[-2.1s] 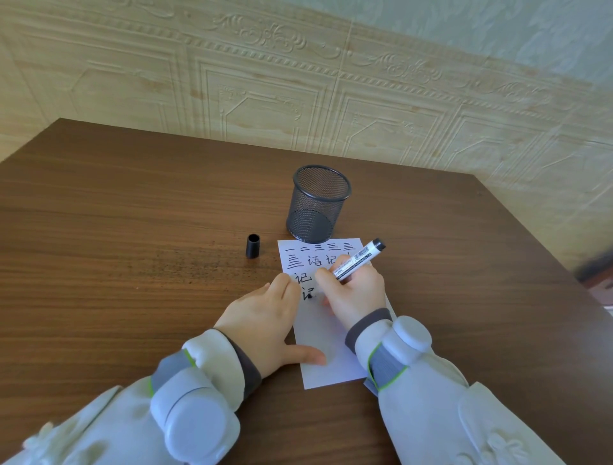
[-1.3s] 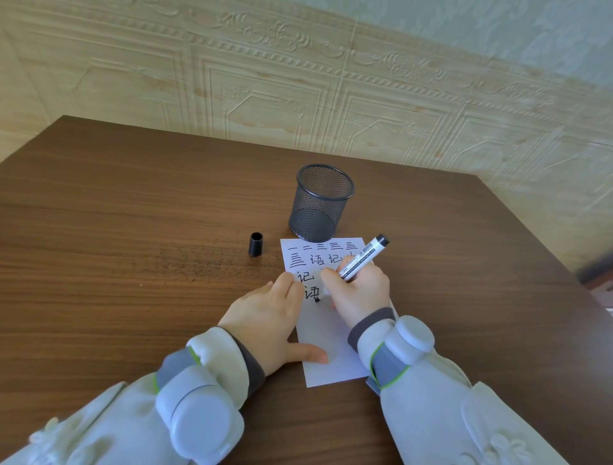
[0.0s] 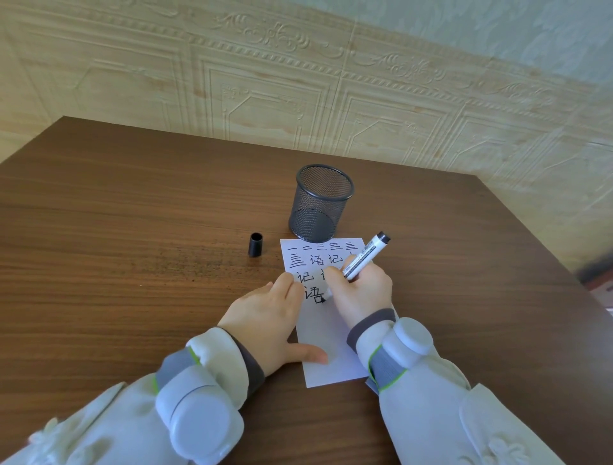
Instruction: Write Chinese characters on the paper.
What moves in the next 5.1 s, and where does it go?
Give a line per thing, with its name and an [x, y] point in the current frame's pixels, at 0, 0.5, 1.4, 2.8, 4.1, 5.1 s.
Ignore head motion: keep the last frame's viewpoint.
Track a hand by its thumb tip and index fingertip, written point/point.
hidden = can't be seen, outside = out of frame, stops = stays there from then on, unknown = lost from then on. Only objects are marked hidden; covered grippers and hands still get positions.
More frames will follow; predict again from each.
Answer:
white marker with black end: [358, 265] [385, 259] [375, 263] [373, 264] [377, 263] [380, 262]
right hand: [335, 273]/[344, 291] [362, 258]/[366, 275] [347, 260]/[349, 280] [347, 271]/[352, 285] [352, 268]/[356, 285] [355, 266]/[360, 282]

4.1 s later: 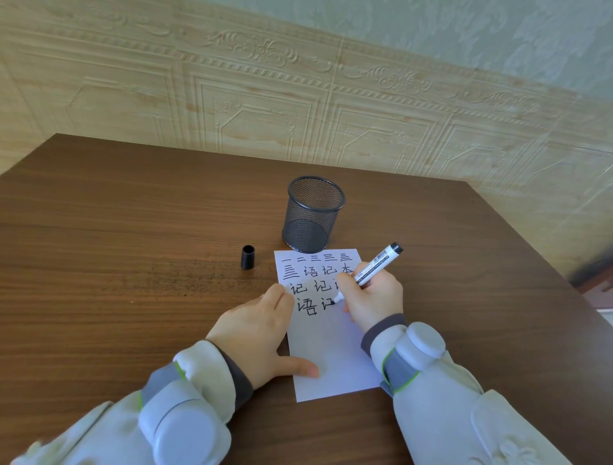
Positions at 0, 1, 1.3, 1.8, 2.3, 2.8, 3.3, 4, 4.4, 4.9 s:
white marker with black end: [369, 272] [372, 271] [386, 269] [384, 277] stops
right hand: [344, 278]/[349, 294] [348, 276]/[353, 291] [361, 270]/[360, 285] [353, 272]/[358, 289] [353, 277]/[356, 293] [359, 283]/[364, 297] [365, 274]/[366, 290] [366, 278]/[369, 293] [366, 278]/[367, 294] [364, 283]/[371, 297]

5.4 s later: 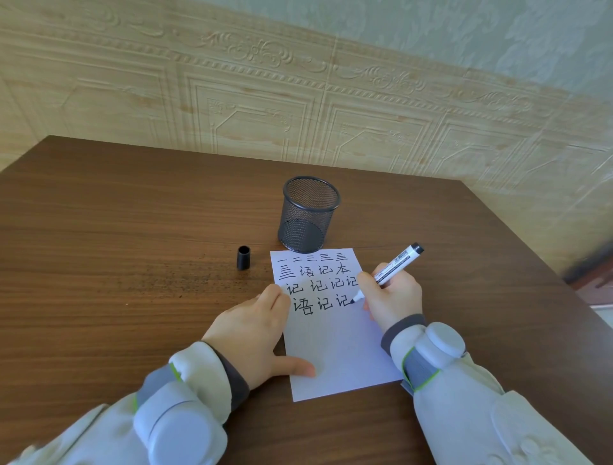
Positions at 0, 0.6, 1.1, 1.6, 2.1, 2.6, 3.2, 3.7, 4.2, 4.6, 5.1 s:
white marker with black end: [388, 273] [396, 272] [395, 273] [393, 273] [398, 272] [397, 271] [396, 272] [395, 273] [401, 271] [412, 271] [394, 275]
right hand: [365, 278]/[370, 293] [371, 272]/[371, 288] [372, 275]/[371, 290] [368, 276]/[370, 292] [374, 273]/[377, 289] [376, 273]/[377, 288] [372, 275]/[377, 292] [372, 276]/[377, 291] [378, 275]/[383, 290] [388, 268]/[385, 283] [366, 269]/[366, 287]

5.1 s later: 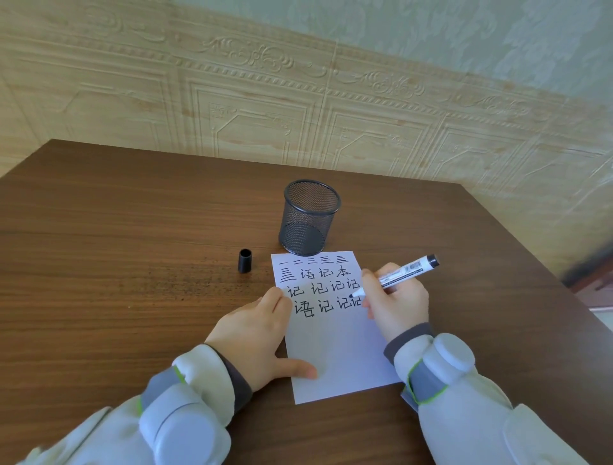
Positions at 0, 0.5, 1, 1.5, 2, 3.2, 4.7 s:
white marker with black end: [395, 278] [344, 294] [343, 297] [340, 298] [348, 294] [344, 298] [358, 296]
left hand: [324, 366]/[294, 304] [321, 366]/[286, 312] [322, 366]/[289, 311] [322, 367]/[287, 314] [320, 369]/[284, 320] [322, 367]/[289, 315] [322, 367]/[289, 315]
right hand: [367, 272]/[367, 290] [310, 295]/[315, 314] [310, 299]/[317, 318] [310, 306]/[321, 322] [319, 298]/[321, 315] [315, 306]/[325, 323] [325, 295]/[332, 313]

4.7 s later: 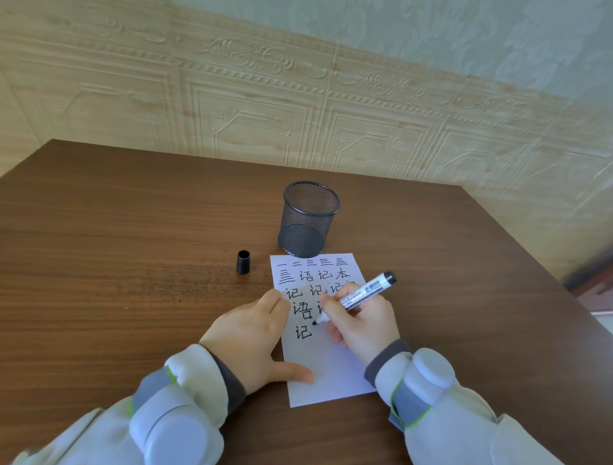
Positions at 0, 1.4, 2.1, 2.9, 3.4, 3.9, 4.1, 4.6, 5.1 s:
white marker with black end: [356, 298] [360, 296] [360, 297] [363, 296] [364, 294] [376, 294] stops
right hand: [324, 296]/[330, 316] [331, 297]/[335, 316] [331, 302]/[335, 317] [338, 303]/[344, 322] [337, 296]/[339, 316] [344, 292]/[348, 312] [341, 292]/[345, 312] [346, 301]/[354, 318] [349, 295]/[353, 314]

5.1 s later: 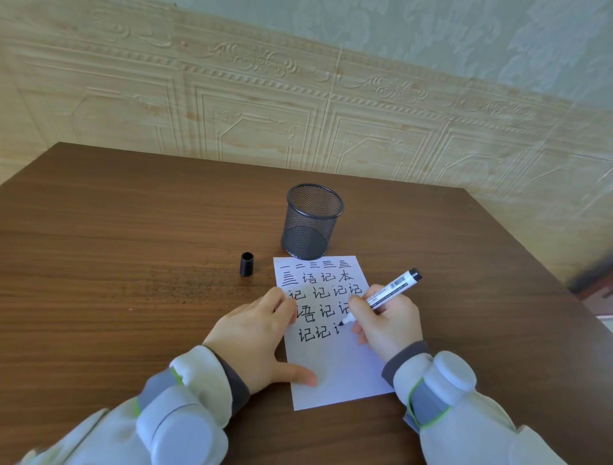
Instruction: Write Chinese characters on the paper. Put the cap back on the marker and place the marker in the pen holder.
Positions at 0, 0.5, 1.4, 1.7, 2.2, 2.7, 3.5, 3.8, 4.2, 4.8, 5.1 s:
white marker with black end: [381, 297] [380, 299] [384, 297] [385, 296] [384, 297] [371, 321] [441, 236] [481, 187] [593, 225] [575, 292] [575, 301]
black marker cap: [246, 265] [246, 265] [246, 265] [246, 265] [246, 265] [246, 265] [273, 231] [323, 237] [370, 296] [381, 344] [364, 361]
left hand: [324, 376]/[299, 314] [324, 375]/[300, 313] [325, 375]/[301, 313] [324, 375]/[302, 313] [323, 379]/[304, 314] [266, 275]/[233, 246] [292, 229]/[288, 223] [351, 249]/[354, 225] [415, 322]/[422, 285] [357, 232]/[373, 389] [352, 297]/[366, 438]
right hand: [353, 298]/[357, 317] [353, 302]/[359, 319] [360, 301]/[371, 319] [361, 299]/[365, 317] [359, 297]/[359, 313] [342, 320]/[347, 341] [399, 211]/[410, 251] [397, 155]/[414, 198] [457, 168]/[507, 266] [408, 238]/[479, 374] [394, 272]/[460, 397]

